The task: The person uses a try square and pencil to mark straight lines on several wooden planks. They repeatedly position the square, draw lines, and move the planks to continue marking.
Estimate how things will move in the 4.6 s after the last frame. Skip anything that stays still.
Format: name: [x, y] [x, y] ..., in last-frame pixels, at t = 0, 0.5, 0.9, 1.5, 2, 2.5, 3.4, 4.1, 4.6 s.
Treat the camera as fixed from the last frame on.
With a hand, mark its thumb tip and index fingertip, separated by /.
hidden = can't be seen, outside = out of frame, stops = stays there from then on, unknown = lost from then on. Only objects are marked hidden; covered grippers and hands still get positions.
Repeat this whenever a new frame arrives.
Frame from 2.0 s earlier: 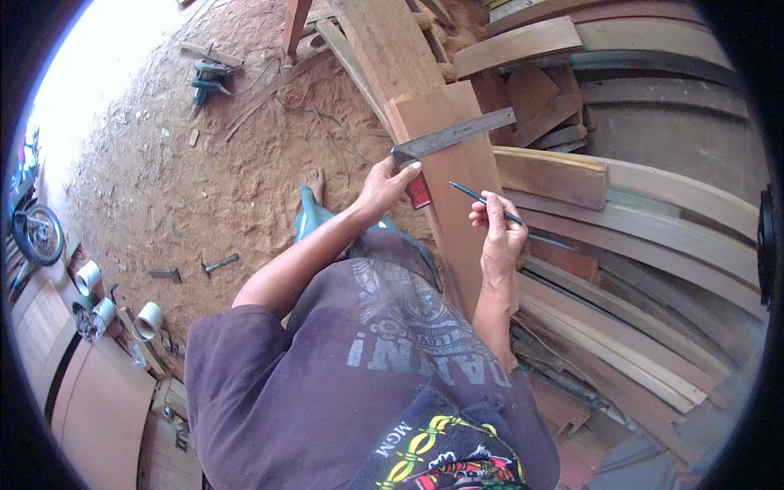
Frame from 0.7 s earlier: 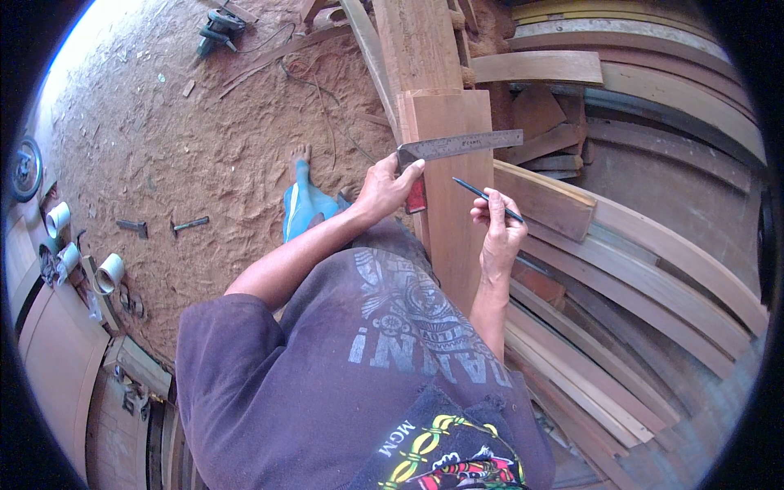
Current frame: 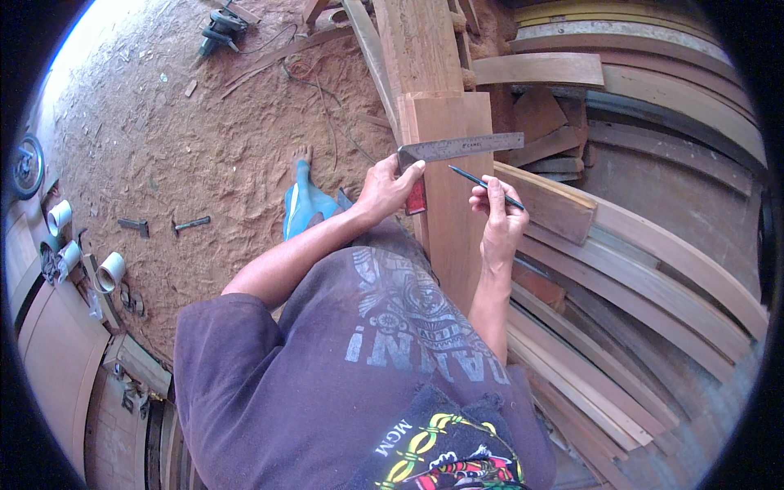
steel try square with red handle: [441, 148] [435, 149] [443, 150] [444, 150] [444, 145] [443, 144] [446, 144] [447, 145] [488, 142]
dark pencil: [486, 186] [456, 136] [478, 146] [471, 191] [470, 188] [469, 188] [469, 188] [482, 133] [441, 144]
right hand: [496, 180]/[484, 179] [461, 125]/[452, 133] [466, 131]/[472, 135] [490, 179]/[475, 186] [487, 176]/[471, 185] [485, 176]/[471, 184] [487, 175]/[472, 183] [487, 123]/[479, 133] [433, 132]/[439, 133]

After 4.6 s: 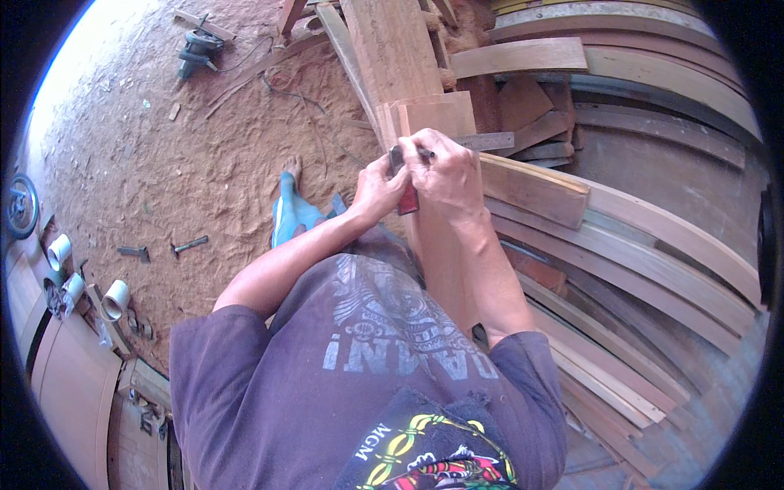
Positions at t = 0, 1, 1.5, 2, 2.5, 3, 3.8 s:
steel try square with red handle: [472, 142] [454, 170] [445, 173] [463, 152] [467, 156] [466, 156] [496, 148]
dark pencil: [423, 152] [477, 253] [481, 245] [494, 255] [525, 214] [522, 174] [456, 175]
reddish wooden plank: [441, 227] [458, 225] [459, 228] [457, 242] stops
left hand: [412, 165]/[406, 162] [425, 178]/[407, 180] [415, 192]/[413, 191] [447, 171]/[440, 170] stops
right hand: [414, 142]/[420, 141] [421, 267]/[463, 250] [442, 277]/[468, 255] [465, 262]/[487, 240] [526, 222]/[524, 197] [523, 173]/[515, 159] [455, 160]/[456, 156]

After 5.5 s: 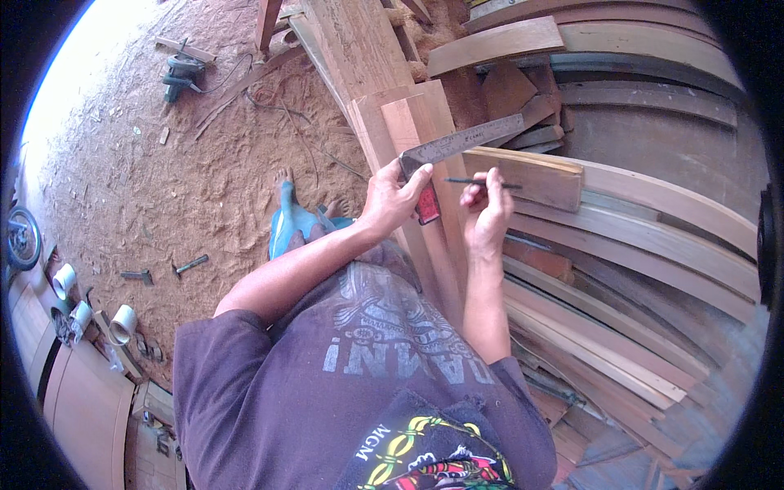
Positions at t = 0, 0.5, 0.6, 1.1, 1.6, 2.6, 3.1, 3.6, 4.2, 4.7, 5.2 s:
steel try square with red handle: [442, 148] [439, 143] [439, 143] [437, 143] [436, 149] [459, 314] [468, 325] [476, 316] stops
dark pencil: [483, 184] [475, 128] [471, 127] [472, 122] [468, 193] hidden hidden hidden hidden hidden hidden
reddish wooden plank: [436, 233] [436, 233] [436, 233] [436, 233] [436, 233] [440, 267] [450, 309] [446, 288] stops
left hand: [427, 165]/[423, 168] [427, 161]/[423, 160] [426, 161]/[423, 161] [425, 161]/[421, 161] [412, 179]/[412, 176] [436, 258]/[457, 243] [433, 324]/[476, 309] [438, 313]/[467, 317] [443, 317]/[467, 325] stops
right hand: [497, 167]/[477, 175] [479, 113]/[464, 123] [476, 113]/[462, 123] [468, 108]/[460, 119] [441, 191]/[451, 175] [427, 328]/[426, 320] [446, 329]/[448, 320] [456, 316]/[456, 307] stops

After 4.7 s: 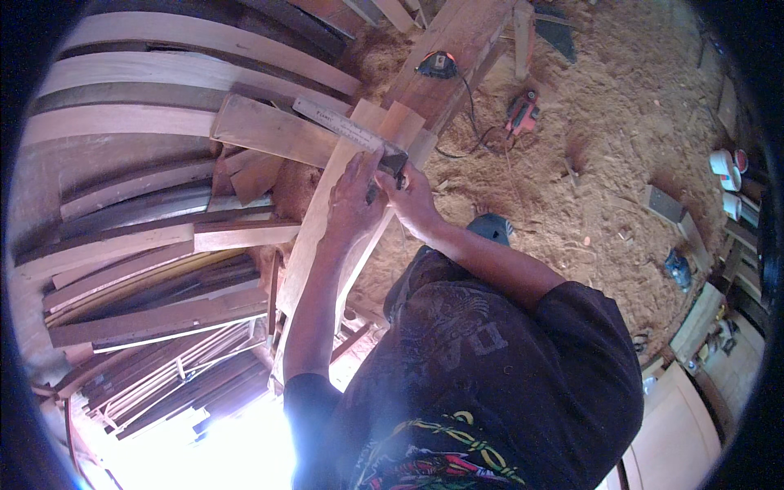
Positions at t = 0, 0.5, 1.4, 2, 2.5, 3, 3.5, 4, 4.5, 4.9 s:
dark pencil: hidden hidden [411, 123] [399, 122] hidden hidden hidden hidden [448, 150] [408, 126]
right hand: [377, 174]/[377, 165] [378, 176]/[376, 167] [397, 133]/[412, 131] [379, 130]/[385, 126] [384, 174]/[383, 179] [383, 175]/[381, 179] [384, 173]/[382, 176] [383, 172]/[383, 176] [424, 149]/[416, 145] [388, 133]/[390, 130]

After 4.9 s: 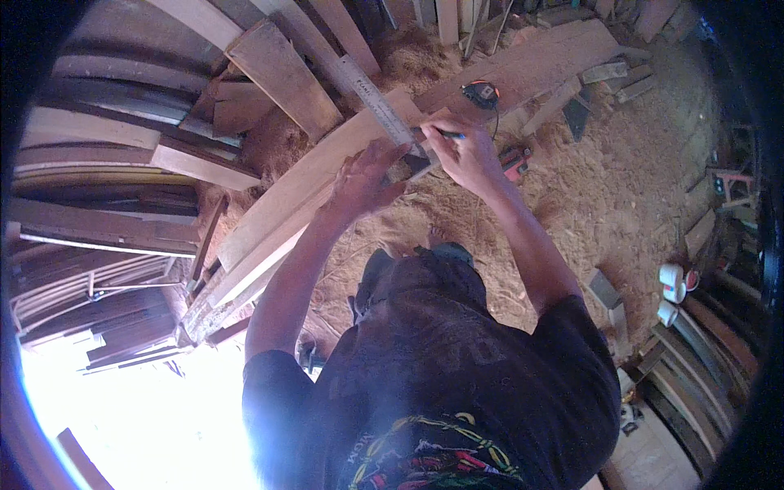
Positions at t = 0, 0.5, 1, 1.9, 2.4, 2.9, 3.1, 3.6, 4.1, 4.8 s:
steel try square with red handle: [396, 129] [394, 124] [411, 121] [340, 93] [295, 79] [289, 108] [277, 123] [262, 139] [244, 276] [258, 320]
dark pencil: [446, 134] [409, 88] hidden hidden hidden hidden hidden hidden [252, 264] [292, 209]
reddish wooden plank: [300, 220] [300, 220] [300, 220] [276, 265] [207, 300] [213, 276] [207, 267] [205, 238] stops
left hand: [402, 187]/[406, 146] [406, 186]/[405, 145] [429, 182]/[426, 144] [270, 287]/[262, 296] [196, 296]/[200, 307] [203, 278]/[204, 285] [202, 277]/[200, 279] [209, 282]/[198, 280] [280, 271]/[263, 268] [281, 328]/[276, 317]
right hand: [427, 131]/[426, 128] [401, 89]/[417, 95] [461, 167]/[457, 164] [501, 105]/[506, 98] [294, 107]/[329, 98] [292, 144]/[321, 134] [284, 149]/[300, 152] [268, 156]/[282, 149] [256, 281]/[257, 273] [323, 239]/[283, 211]

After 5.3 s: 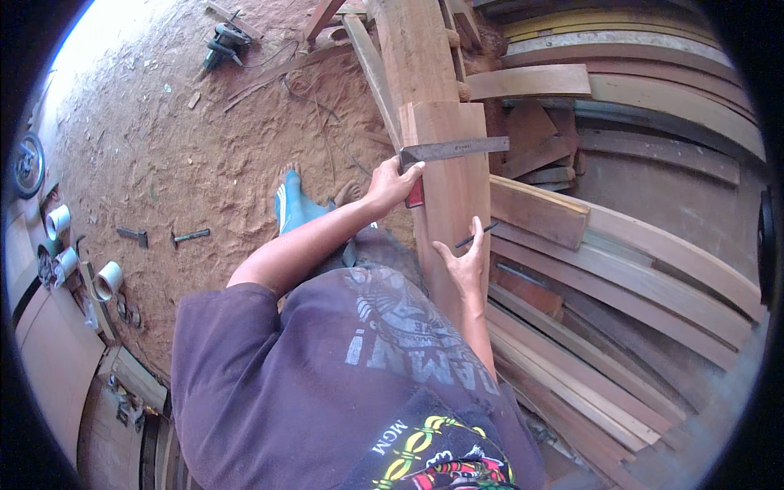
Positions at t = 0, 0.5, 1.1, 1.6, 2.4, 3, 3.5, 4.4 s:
steel try square with red handle: [439, 151] [437, 147] [433, 149] [375, 66] [317, 56] [337, 42] [324, 44] [400, 145]
dark pencil: [477, 235] [486, 225] [479, 233] [455, 264] [479, 258] [496, 253] [440, 256] [468, 273]
wide wooden plank: [468, 196] [468, 196] [468, 196] [468, 196] [460, 241] [455, 240] [452, 227] [452, 227]
left hand: [420, 164]/[416, 163] [419, 160]/[410, 159] [413, 160]/[410, 161] [338, 87]/[337, 85] [294, 78]/[300, 78] [313, 62]/[307, 63] [306, 61]/[308, 63] [375, 161]/[370, 161]
right hand: [438, 242]/[479, 217] [473, 220]/[480, 206] [445, 236]/[478, 216] [414, 285]/[455, 257] [494, 242]/[480, 241] [456, 258]/[477, 255] [403, 262]/[433, 259] [420, 272]/[471, 257]

